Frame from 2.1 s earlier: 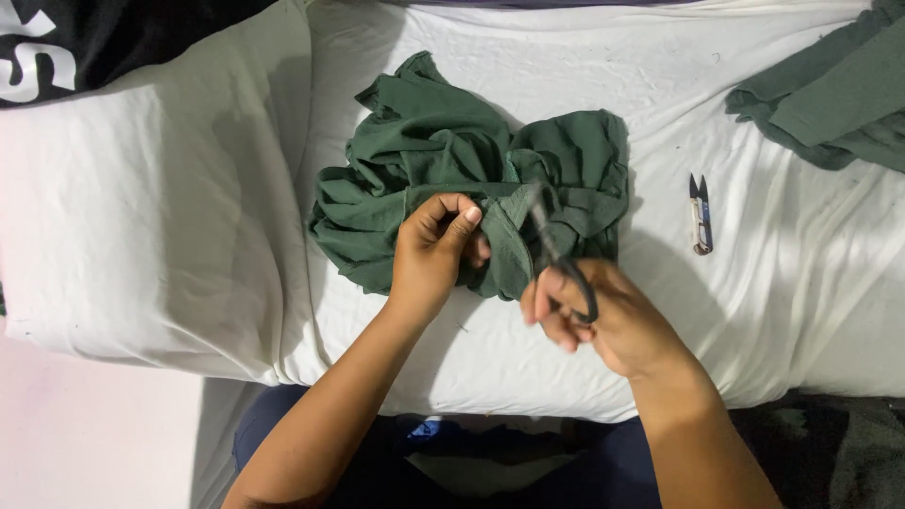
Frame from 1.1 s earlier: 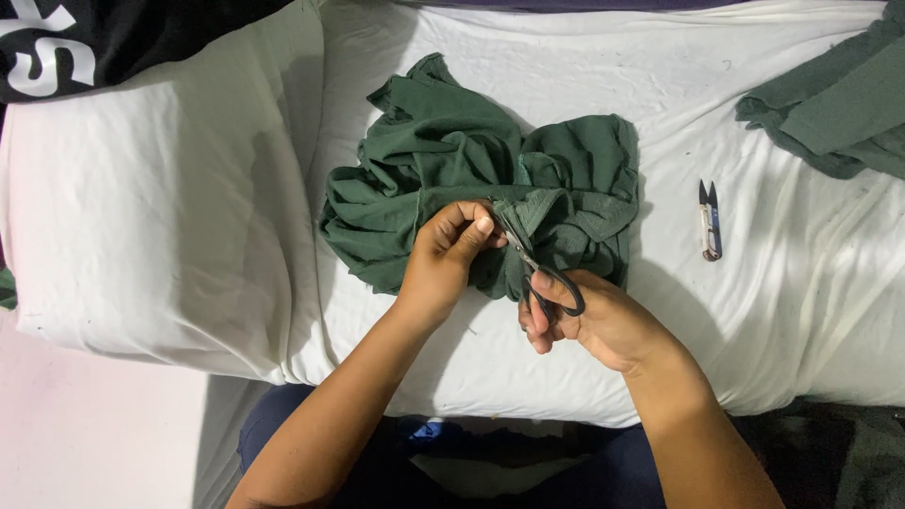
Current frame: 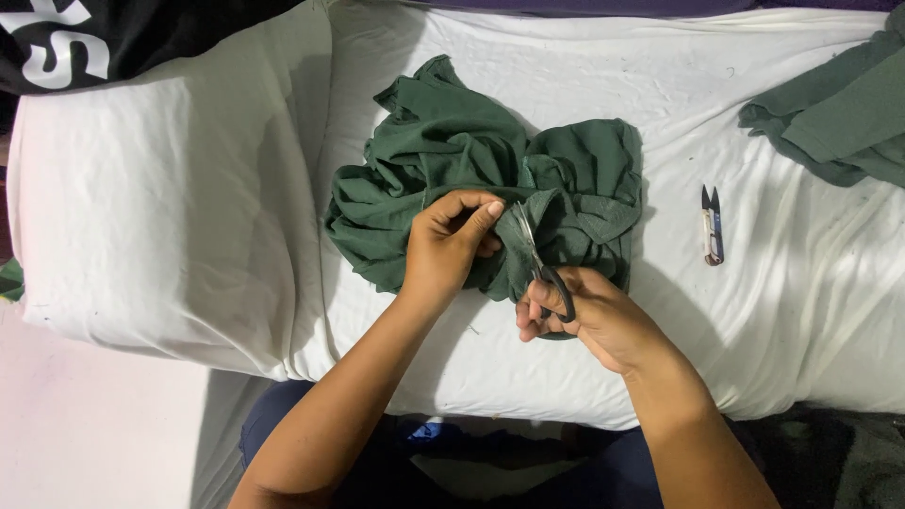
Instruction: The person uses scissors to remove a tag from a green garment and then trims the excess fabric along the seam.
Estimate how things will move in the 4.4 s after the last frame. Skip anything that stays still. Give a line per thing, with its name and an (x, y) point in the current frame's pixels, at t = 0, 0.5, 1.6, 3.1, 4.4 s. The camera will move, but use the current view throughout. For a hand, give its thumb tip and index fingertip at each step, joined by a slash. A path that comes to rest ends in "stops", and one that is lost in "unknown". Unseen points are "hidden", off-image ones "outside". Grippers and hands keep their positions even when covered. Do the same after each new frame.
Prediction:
black-handled scissors: (540, 264) (537, 262) (554, 245) (568, 248) (543, 263)
left hand: (497, 203)/(499, 201) (491, 206)/(495, 209) (479, 205)/(482, 224) (492, 217)/(502, 221) (498, 225)/(492, 216)
right hand: (529, 278)/(531, 315) (546, 275)/(545, 325) (563, 257)/(552, 310) (539, 257)/(550, 255) (529, 284)/(524, 307)

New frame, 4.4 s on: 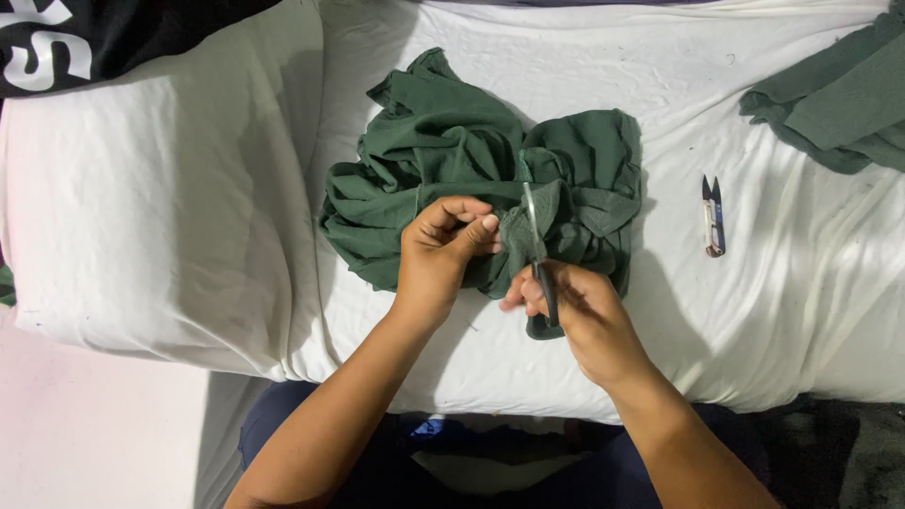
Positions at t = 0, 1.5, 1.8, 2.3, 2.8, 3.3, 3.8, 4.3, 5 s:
black-handled scissors: (539, 257) (577, 234) (591, 228) (587, 241) (576, 240) (594, 225) (576, 255) (565, 284) (556, 257)
left hand: (493, 220)/(487, 211) (528, 254)/(528, 250) (510, 235)/(510, 238) (515, 244)/(514, 249) (532, 260)/(530, 272) (503, 233)/(506, 243) (494, 221)/(498, 230) (486, 216)/(489, 223) (495, 224)/(494, 232)
right hand: (524, 278)/(520, 301) (545, 245)/(567, 242) (559, 241)/(579, 236) (562, 241)/(596, 236) (560, 244)/(580, 235) (552, 244)/(571, 232) (552, 280)/(565, 297) (556, 301)/(574, 336) (562, 263)/(560, 319)

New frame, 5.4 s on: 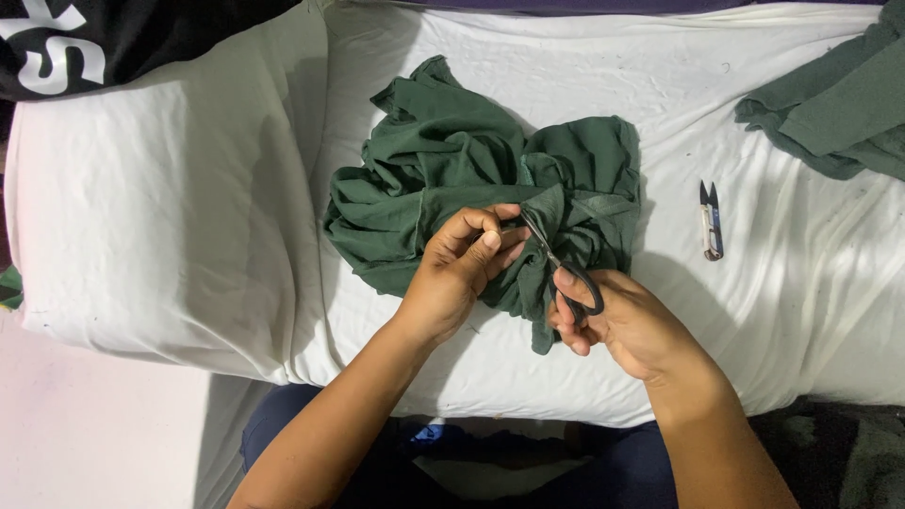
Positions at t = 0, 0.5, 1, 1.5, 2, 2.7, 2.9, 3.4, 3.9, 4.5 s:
black-handled scissors: (556, 263) (579, 232) (584, 235) (574, 254) (584, 253) (571, 259) (589, 251) (596, 254) (584, 256) (551, 261)
left hand: (496, 230)/(496, 237) (498, 245)/(494, 257) (527, 300)/(524, 252) (503, 247)/(505, 249) (506, 260)/(530, 223) (514, 265)/(515, 267) (521, 270)/(528, 264) (518, 261)/(523, 261) (513, 255)/(515, 250) (496, 233)/(497, 228)
right hand: (560, 267)/(566, 322) (555, 269)/(580, 242) (550, 260)/(574, 245) (526, 278)/(565, 251) (537, 263)/(569, 245) (537, 269)/(578, 249) (544, 254)/(582, 243) (541, 259)/(584, 238) (539, 265)/(566, 260) (535, 306)/(555, 273)

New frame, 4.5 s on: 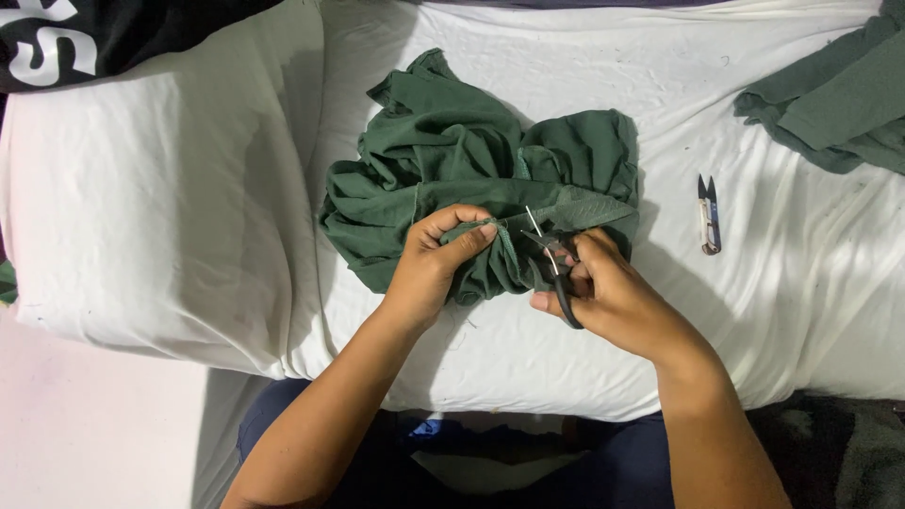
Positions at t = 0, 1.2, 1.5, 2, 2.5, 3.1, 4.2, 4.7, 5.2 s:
black-handled scissors: (549, 256) (568, 244) (561, 243) (538, 251) (535, 250) (552, 260) (543, 244) stops
right hand: (532, 301)/(553, 268) (537, 263)/(563, 267) (553, 269)/(577, 253) (551, 278)/(590, 264) (553, 262)/(594, 269) (546, 295)/(581, 279) (547, 282)/(583, 255) (540, 266)/(588, 258) (561, 249)/(587, 264)

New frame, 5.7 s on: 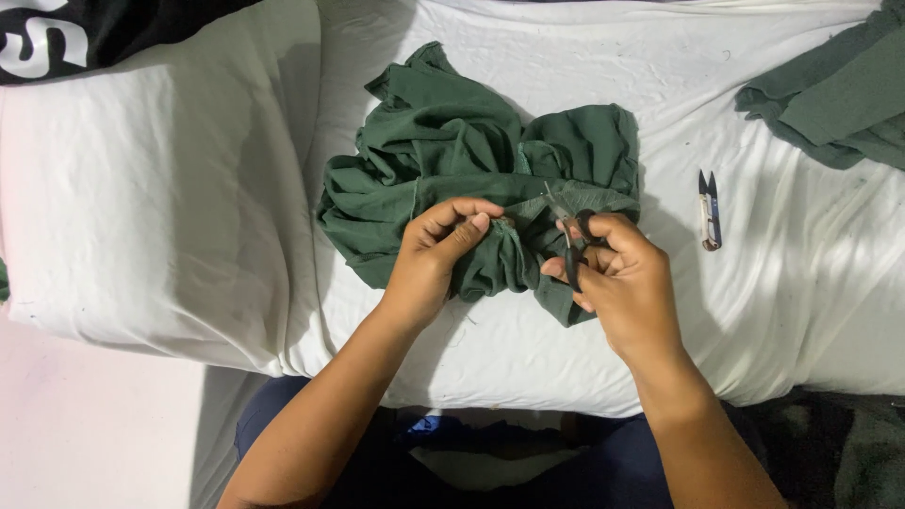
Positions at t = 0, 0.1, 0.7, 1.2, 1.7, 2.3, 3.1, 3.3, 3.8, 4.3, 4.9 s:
black-handled scissors: (568, 233) (582, 228) (567, 233) (601, 232) (575, 248) (589, 233) (558, 251) (571, 236) (565, 241) (529, 283) (577, 253)
left hand: (482, 216)/(496, 210) (488, 217)/(498, 205) (504, 233)/(501, 221) (510, 243)/(503, 244) (518, 255)/(521, 234) (508, 257)/(525, 249) (517, 259)/(523, 255) (509, 241)/(525, 252) (517, 262)/(526, 257) (516, 261)/(525, 259) (516, 276)/(527, 258)
right hand: (540, 258)/(559, 228) (546, 261)/(564, 213) (534, 267)/(560, 231) (559, 247)/(580, 233) (536, 266)/(566, 243) (551, 253)/(572, 239) (539, 264)/(566, 250) (549, 255)/(575, 243) (543, 255)/(571, 244) (538, 258)/(547, 272) (585, 248)/(600, 245)

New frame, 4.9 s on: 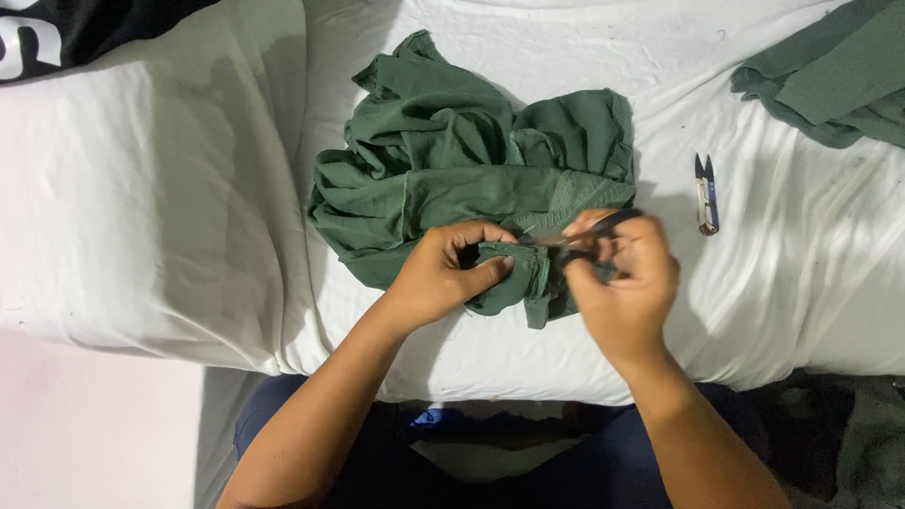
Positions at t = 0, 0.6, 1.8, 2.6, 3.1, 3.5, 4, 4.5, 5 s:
black-handled scissors: (566, 242) (521, 270) (575, 222) (572, 234) (576, 235) (585, 228) (574, 235) (571, 267) (532, 265)
left hand: (506, 267)/(517, 249) (509, 266)/(513, 246) (522, 259)/(511, 249) (522, 248)/(522, 252) (529, 251)/(531, 248) (494, 234)/(501, 234) (510, 262)/(525, 250) (508, 256)/(511, 235) (522, 262)/(507, 222)
right hand: (574, 237)/(588, 233) (527, 249)/(542, 255) (547, 243)/(573, 223) (538, 252)/(573, 229) (538, 249)/(569, 231) (543, 249)/(573, 227) (539, 249)/(571, 226) (542, 249)/(582, 239) (554, 244)/(552, 245)

